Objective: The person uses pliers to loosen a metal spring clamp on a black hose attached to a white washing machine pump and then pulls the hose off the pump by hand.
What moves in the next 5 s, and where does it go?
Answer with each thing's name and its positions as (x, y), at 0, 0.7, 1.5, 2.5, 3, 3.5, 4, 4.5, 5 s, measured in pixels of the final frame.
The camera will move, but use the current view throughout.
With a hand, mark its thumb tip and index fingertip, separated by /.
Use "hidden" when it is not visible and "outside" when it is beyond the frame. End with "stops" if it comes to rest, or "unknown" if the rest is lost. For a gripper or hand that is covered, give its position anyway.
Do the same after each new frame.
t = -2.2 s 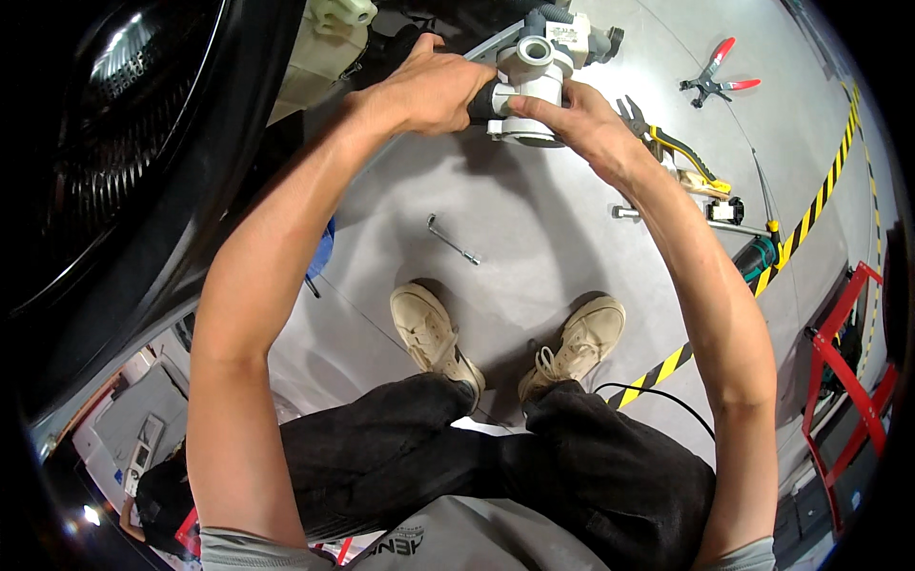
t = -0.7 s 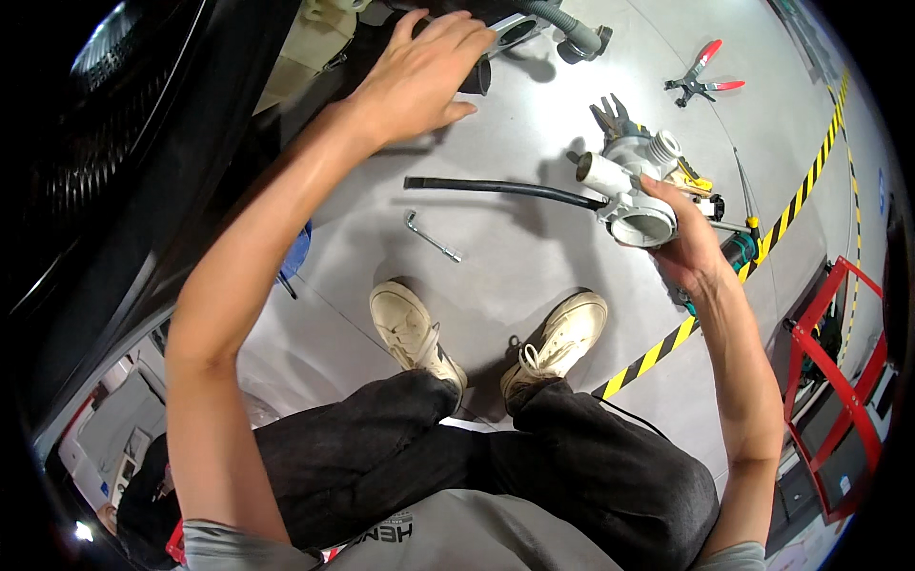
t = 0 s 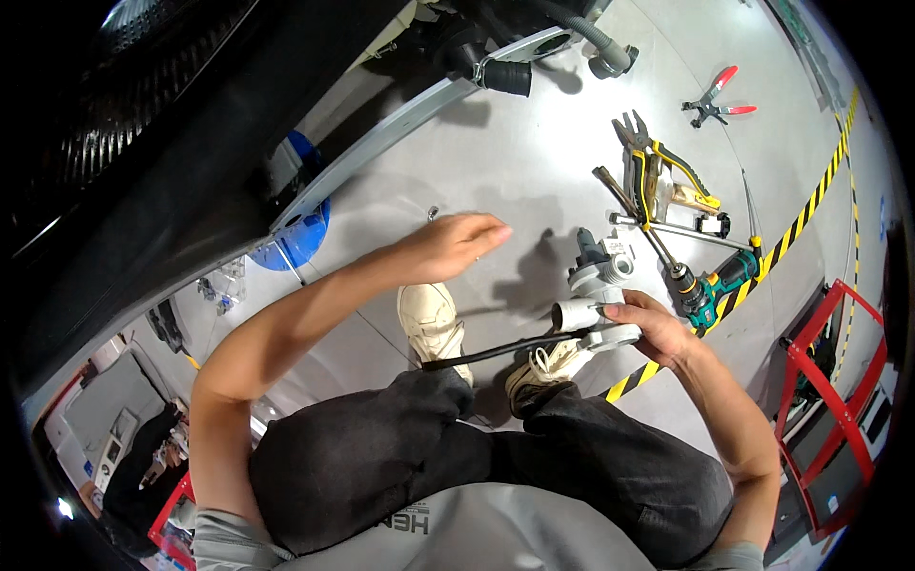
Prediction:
white drain pump with thin black tube: (599, 297) (600, 252) (586, 249) (607, 88) (587, 63) (587, 60) (576, 58) (566, 63) (562, 65)
left hand: (498, 238)/(500, 235) (498, 331)/(506, 325) (519, 204)/(502, 217) (487, 85)/(503, 47) (485, 89)/(506, 54) (493, 88)/(506, 50) (501, 84)/(507, 51) (501, 84)/(509, 53) (480, 92)/(495, 62)
right hand: (607, 307)/(592, 301) (616, 276)/(575, 251) (586, 278)/(567, 250) (592, 108)/(593, 107) (577, 82)/(570, 73) (564, 78)/(570, 76) (548, 75)/(568, 76) (541, 74)/(562, 75) (539, 87)/(564, 74)

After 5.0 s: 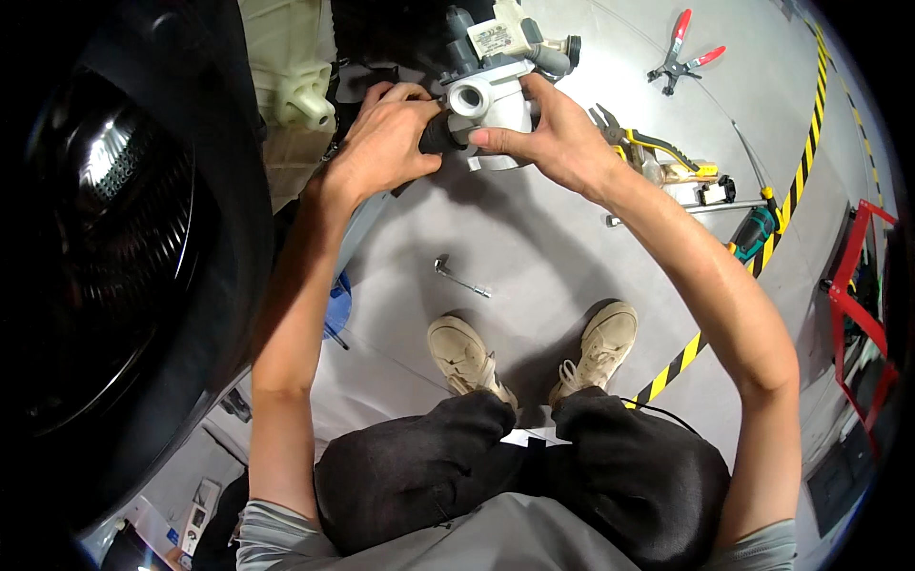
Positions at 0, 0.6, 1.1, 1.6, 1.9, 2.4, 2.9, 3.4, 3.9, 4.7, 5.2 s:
white drain pump with thin black tube: (493, 100) (469, 104) (465, 105) (492, 100) (497, 115) (499, 117) (486, 118) (486, 117) (490, 124) (502, 120) (501, 123)
thick black rubber hose: (435, 133) (434, 156) (435, 152) (437, 141) (441, 148) (444, 149) (436, 152) (440, 151) (452, 164) (438, 151) (448, 147)
left hand: (432, 150)/(436, 115) (442, 163)/(437, 133) (435, 156)/(428, 140) (427, 168)/(436, 115) (422, 163)/(432, 125) (428, 159)/(435, 131) (427, 159)/(440, 130) (440, 169)/(441, 136) (444, 172)/(444, 150) (433, 172)/(410, 111) (406, 155)/(424, 157)
right hand: (472, 139)/(503, 103) (458, 143)/(490, 102) (451, 133)/(478, 103) (467, 110)/(477, 109) (477, 118)/(484, 122) (470, 129)/(487, 130) (457, 144)/(496, 132) (466, 137)/(491, 130) (465, 143)/(493, 130) (480, 124)/(485, 124) (486, 122)/(492, 122)

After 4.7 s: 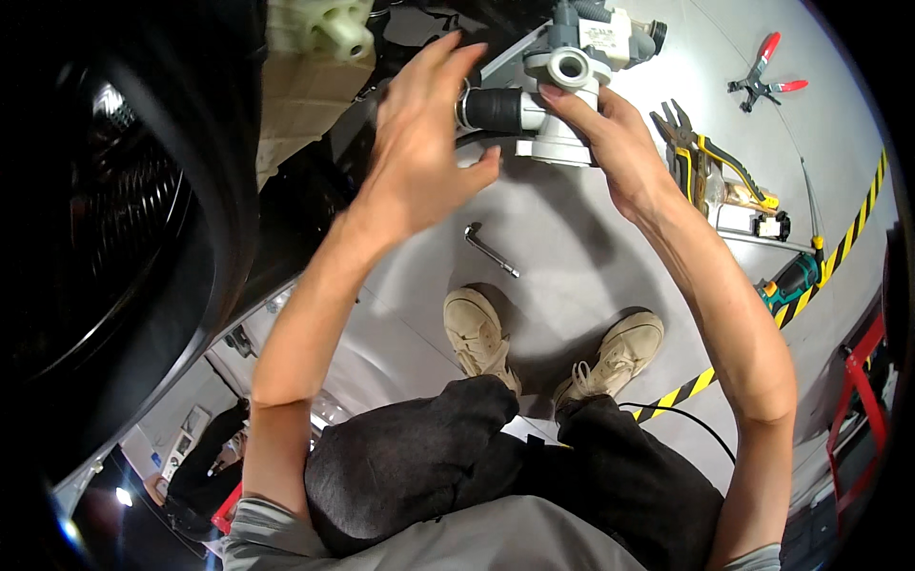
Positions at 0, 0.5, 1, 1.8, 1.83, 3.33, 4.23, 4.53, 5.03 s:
thick black rubber hose: (492, 110) (503, 107) (511, 104) (504, 102) stops
yellow and black pliers: (692, 146) (692, 146) (692, 146) (692, 146) (692, 146) (684, 146) (655, 118) (631, 52) (624, 4)
left hand: (481, 132)/(466, 59) (452, 109)/(472, 114) (494, 99)/(491, 108) (515, 123)/(507, 109) (520, 127)/(509, 109) (541, 130)/(545, 129) (555, 125)/(559, 124) (559, 121)/(554, 124) (541, 125)/(561, 120)
right hand: (545, 88)/(548, 91) (551, 88)/(556, 90) (555, 92)/(559, 90) (551, 86)/(550, 93) (550, 87)/(549, 94) (693, 183)/(707, 141) (683, 171)/(689, 148) (698, 81)/(656, 39) (711, 45)/outside

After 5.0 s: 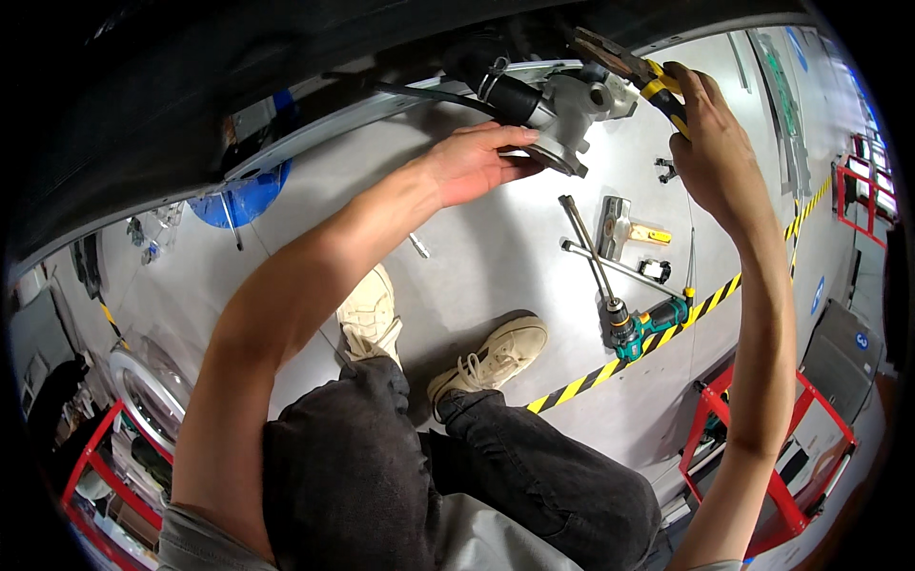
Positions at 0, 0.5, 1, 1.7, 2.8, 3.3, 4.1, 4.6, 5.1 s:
white drain pump with thin black tube: (569, 116) (594, 56) (582, 63) (542, 131) (525, 139) (524, 142) (518, 138) (517, 138) (495, 139)
yellow and black pliers: (650, 83) (681, 123) (672, 129) (583, 80) (581, 109) (568, 105) (554, 142) (582, 149) (562, 195)
left hand: (528, 129)/(541, 132) (564, 79)/(572, 81) (564, 94)/(564, 86) (517, 158)/(517, 138) (515, 168)/(482, 138) (515, 169)/(488, 142) (507, 162)/(499, 147) (507, 160)/(501, 146) (563, 223)/(534, 223)
right hand: (690, 131)/(676, 67) (703, 180)/(702, 114) (711, 175)/(699, 105) (631, 105)/(608, 48) (623, 141)/(610, 91) (613, 140)/(596, 82) (566, 179)/(578, 122) (584, 169)/(582, 146) (556, 238)/(557, 202)

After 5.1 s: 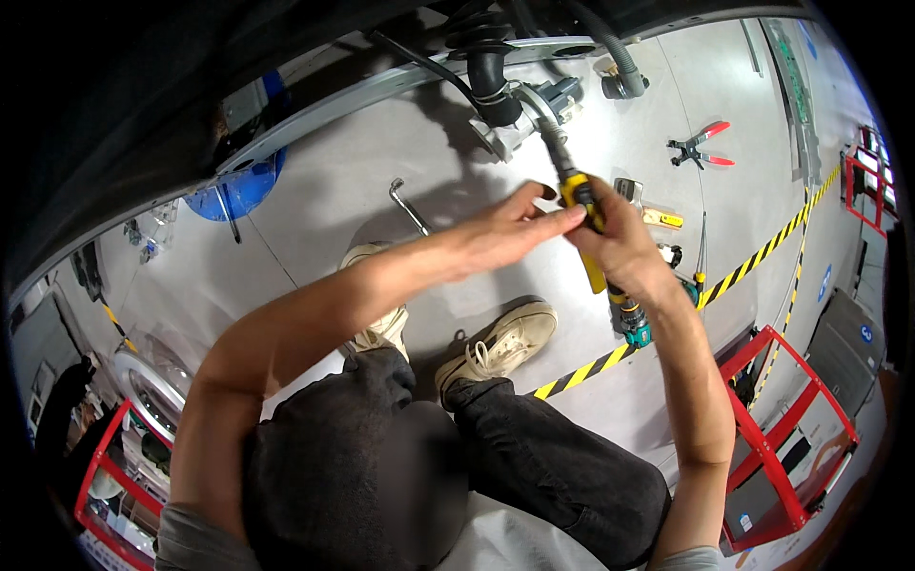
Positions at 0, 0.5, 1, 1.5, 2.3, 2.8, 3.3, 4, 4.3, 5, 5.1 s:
yellow and black pliers: (573, 181) (560, 185) (577, 167) (570, 130) (570, 109) (575, 107) stops
left hand: (573, 209)/(541, 208) (583, 196)/(589, 199) (602, 181)/(611, 186) (586, 149)/(602, 144) (576, 125)/(600, 122) (581, 122)/(608, 118) (590, 80)/(619, 98) (571, 71)/(616, 87) (565, 67)/(614, 83) (563, 75)/(616, 89) (561, 75)/(613, 89)
right hand: (566, 224)/(565, 186) (581, 247)/(600, 188) (610, 225)/(623, 170) (587, 201)/(613, 123) (593, 190)/(599, 89) (615, 181)/(597, 86) (631, 162)/(604, 87) (623, 155)/(637, 76) (629, 148)/(628, 66) (616, 155)/(623, 74) (618, 148)/(620, 73)

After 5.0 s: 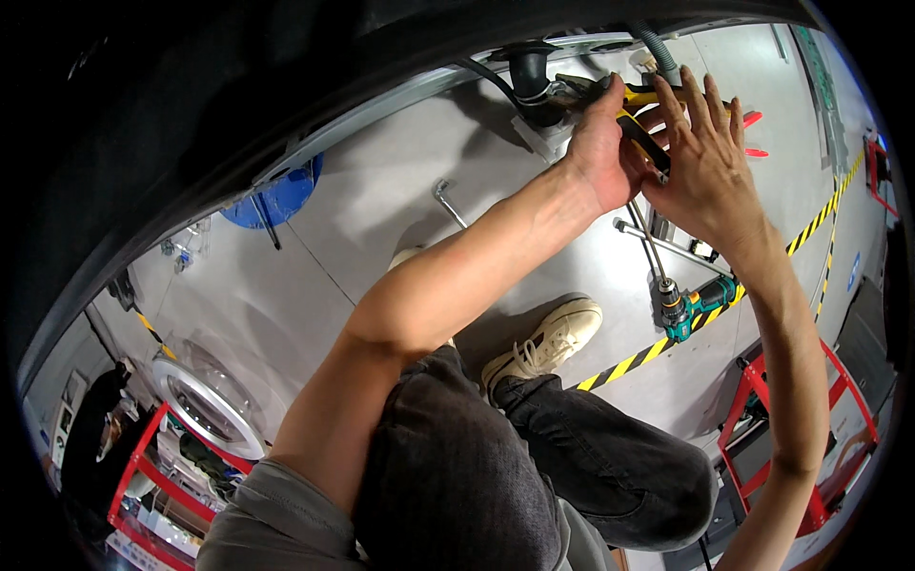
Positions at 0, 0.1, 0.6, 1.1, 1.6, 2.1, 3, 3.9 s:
yellow and black pliers: (623, 101) (621, 101) (617, 108) (614, 120) (616, 134) (620, 139) (584, 169) (586, 150)
left hand: (611, 76)/(662, 90) (608, 75)/(659, 89) (604, 76)/(649, 97) (602, 76)/(646, 115) (613, 84)/(638, 129) (624, 97)/(648, 138) (588, 156)/(611, 181) (571, 133)/(609, 158)
right hand: (664, 158)/(670, 76) (666, 151)/(667, 75) (665, 146)/(660, 90) (660, 156)/(666, 121) (644, 173)/(660, 138) (643, 182)/(659, 130) (625, 195)/(636, 191) (647, 149)/(597, 205)

